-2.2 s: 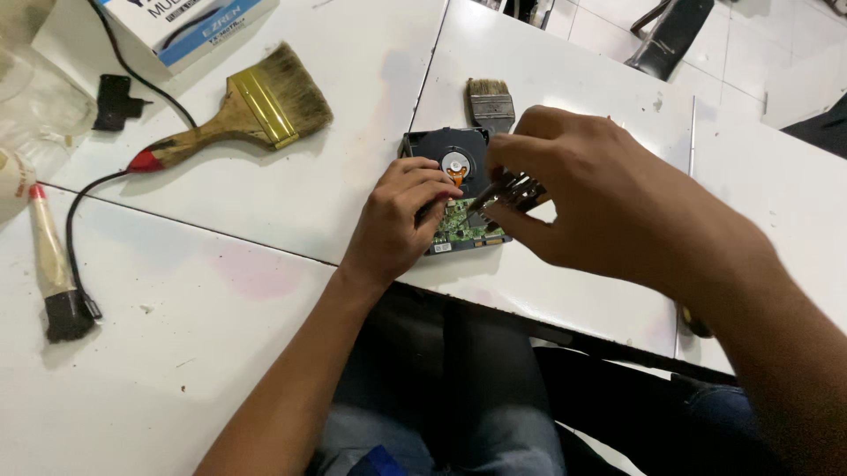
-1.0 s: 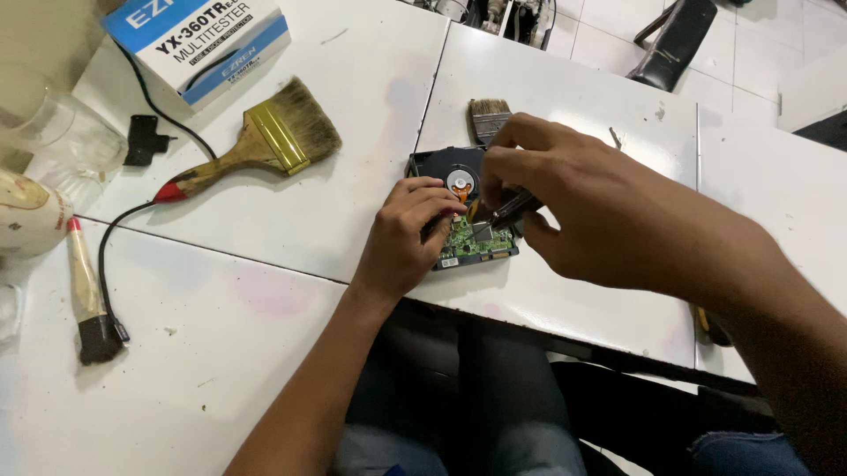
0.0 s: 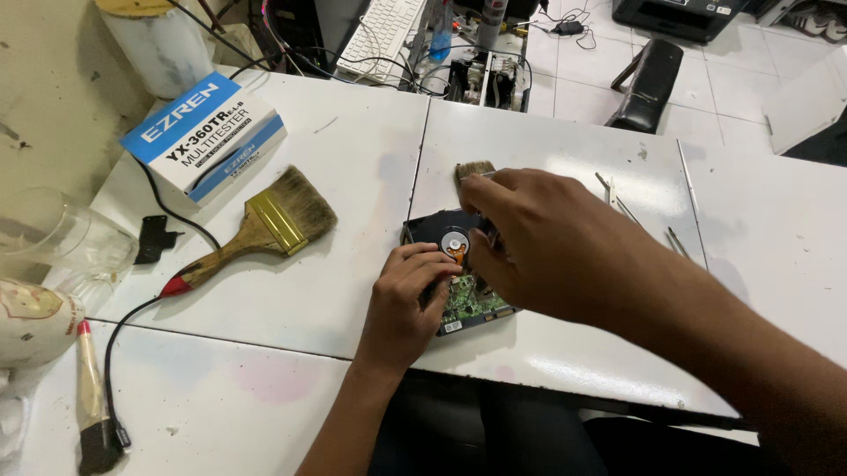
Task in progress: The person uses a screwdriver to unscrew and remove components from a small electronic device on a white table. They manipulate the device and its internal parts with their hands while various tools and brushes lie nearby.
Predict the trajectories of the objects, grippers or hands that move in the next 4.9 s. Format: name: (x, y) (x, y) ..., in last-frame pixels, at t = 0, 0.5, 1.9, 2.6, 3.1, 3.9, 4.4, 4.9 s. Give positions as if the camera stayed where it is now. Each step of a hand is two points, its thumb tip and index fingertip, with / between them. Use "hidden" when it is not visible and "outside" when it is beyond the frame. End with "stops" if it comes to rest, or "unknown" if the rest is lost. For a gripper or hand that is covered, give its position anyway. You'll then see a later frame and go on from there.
yellow and black folding screwdriver set: (490, 245) (498, 258) (493, 247) (480, 260) (490, 259) (498, 247) (502, 249) (500, 258)
right hand: (476, 234)/(477, 224) (470, 276)/(455, 243) (485, 242)/(465, 213) (460, 277)/(469, 264) (511, 276)/(504, 276) (485, 281)/(480, 232) (466, 272)/(482, 221) (490, 273)/(478, 236)

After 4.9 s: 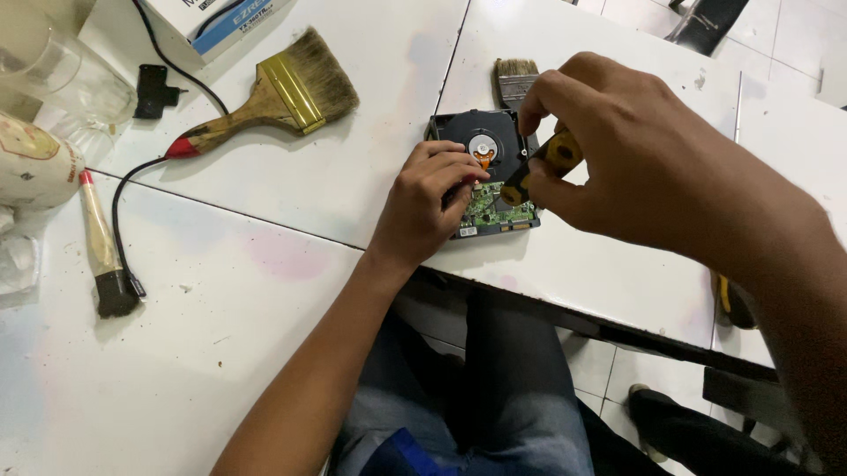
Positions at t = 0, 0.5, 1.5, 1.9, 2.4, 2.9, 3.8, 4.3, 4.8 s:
yellow and black folding screwdriver set: (547, 161) (535, 174) (527, 181) (519, 179) (529, 162) (538, 175) (532, 162) (520, 174) (520, 161)
right hand: (532, 175)/(527, 134) (534, 124)/(561, 143) (503, 127)/(574, 118) (491, 138)/(515, 106) (510, 205)/(534, 139) (514, 209)/(519, 148) (505, 171)/(533, 123) (490, 157)/(523, 119) (478, 185)/(539, 133)

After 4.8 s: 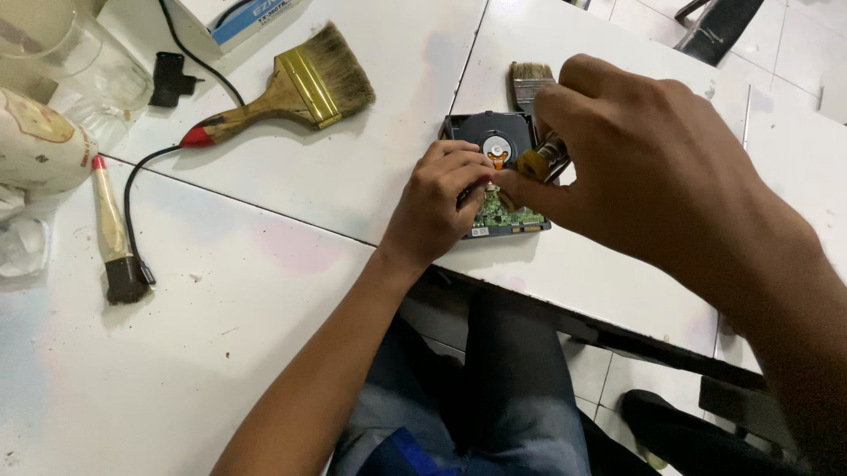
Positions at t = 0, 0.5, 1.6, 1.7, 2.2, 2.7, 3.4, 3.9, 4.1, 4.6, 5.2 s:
yellow and black folding screwdriver set: (541, 163) (550, 181) (541, 168) (540, 162) (555, 177) (555, 162) (545, 175) (552, 175) (543, 196) (549, 199) (545, 191)
right hand: (498, 185)/(561, 136) (530, 129)/(576, 106) (492, 177)/(573, 171) (493, 167)/(551, 141) (594, 204)/(555, 152) (529, 159)/(567, 132) (559, 199)/(533, 152) (580, 192)/(556, 163) (533, 221)/(535, 196) (586, 210)/(560, 207) (595, 228)/(556, 188)

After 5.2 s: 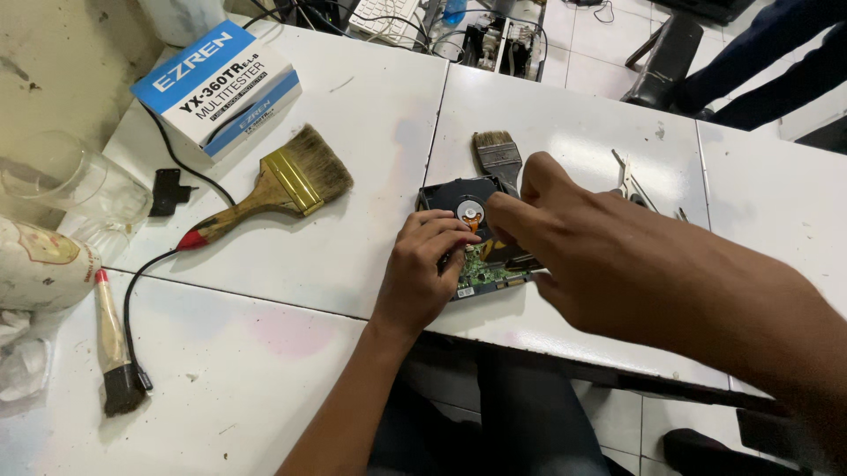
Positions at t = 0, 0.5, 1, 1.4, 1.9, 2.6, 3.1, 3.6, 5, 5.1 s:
yellow and black folding screwdriver set: (510, 251) (519, 236) (510, 236) (507, 252) (521, 251) (522, 242) (519, 243) (525, 227) (513, 234) (510, 235)
left hand: (462, 244)/(477, 238) (461, 244)/(476, 240) (461, 244)/(475, 239) (462, 247)/(477, 240) (463, 244)/(478, 238) (460, 249)/(472, 241) (453, 247)/(473, 237) (465, 300)/(482, 237) (481, 294)/(475, 222) (482, 293)/(477, 223)
right hand: (562, 280)/(519, 248) (543, 270)/(519, 223) (480, 247)/(533, 226) (488, 215)/(556, 232) (519, 261)/(511, 259) (531, 264)/(510, 228) (535, 263)/(512, 226) (533, 246)/(512, 213) (529, 264)/(504, 214) (523, 259)/(493, 217)

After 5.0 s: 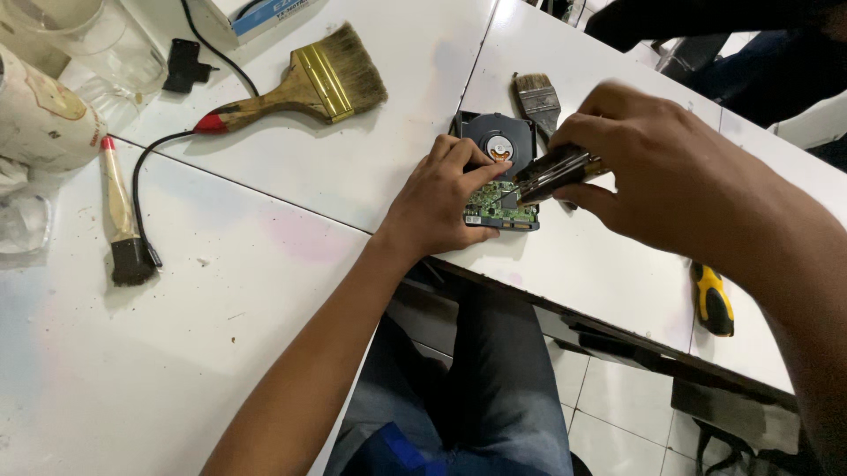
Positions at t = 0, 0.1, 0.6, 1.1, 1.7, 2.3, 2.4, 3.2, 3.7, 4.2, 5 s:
yellow and black folding screwdriver set: (559, 172) (555, 172) (520, 154) (614, 134) (585, 169) (643, 178) (686, 166) (654, 198) (637, 216) stops
left hand: (496, 234)/(507, 161) (496, 233)/(509, 162) (490, 237)/(492, 181) (520, 220)/(497, 163) (501, 169)/(504, 160) (500, 254)/(513, 154) (492, 257)/(512, 166) (500, 252)/(514, 166) (497, 249)/(510, 168) stops
right hand: (565, 204)/(551, 152) (561, 199)/(540, 153) (508, 158)/(523, 150) (616, 125)/(608, 131) (591, 161)/(581, 164) (658, 173)/(638, 166) (690, 171)/(683, 158) (581, 186)/(583, 180) (594, 167)/(587, 156) (579, 171)/(578, 164) (555, 192)/(562, 177)

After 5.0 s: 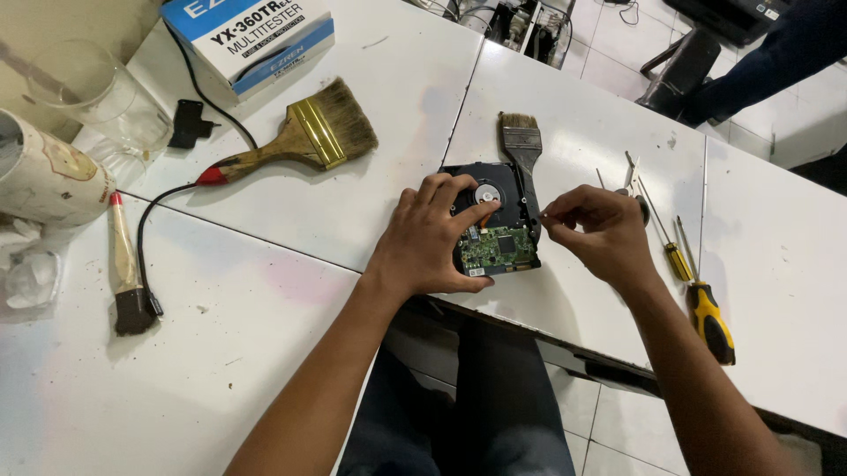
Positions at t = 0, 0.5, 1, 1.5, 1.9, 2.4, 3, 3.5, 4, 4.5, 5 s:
yellow and black folding screwdriver set: (621, 249) (621, 249) (621, 249) (621, 249) (621, 249) (621, 249) (621, 249) (621, 249) (628, 247) (620, 254) (543, 248)
left hand: (485, 284)/(493, 208) (486, 296)/(490, 205) (482, 295)/(486, 205) (479, 290)/(484, 207) (480, 291)/(484, 209) (479, 289)/(485, 208) (481, 284)/(487, 208) (482, 283)/(488, 208) (481, 288)/(488, 205) (500, 277)/(492, 205) (484, 202)/(476, 201)
right hand: (542, 227)/(547, 213) (488, 256)/(484, 244) (467, 266)/(462, 259) (470, 266)/(461, 253) (481, 261)/(465, 250) (478, 267)/(461, 254) (476, 275)/(463, 268) (486, 273)/(464, 265) (611, 265)/(635, 230) (613, 263)/(627, 225) (545, 260)/(547, 220)

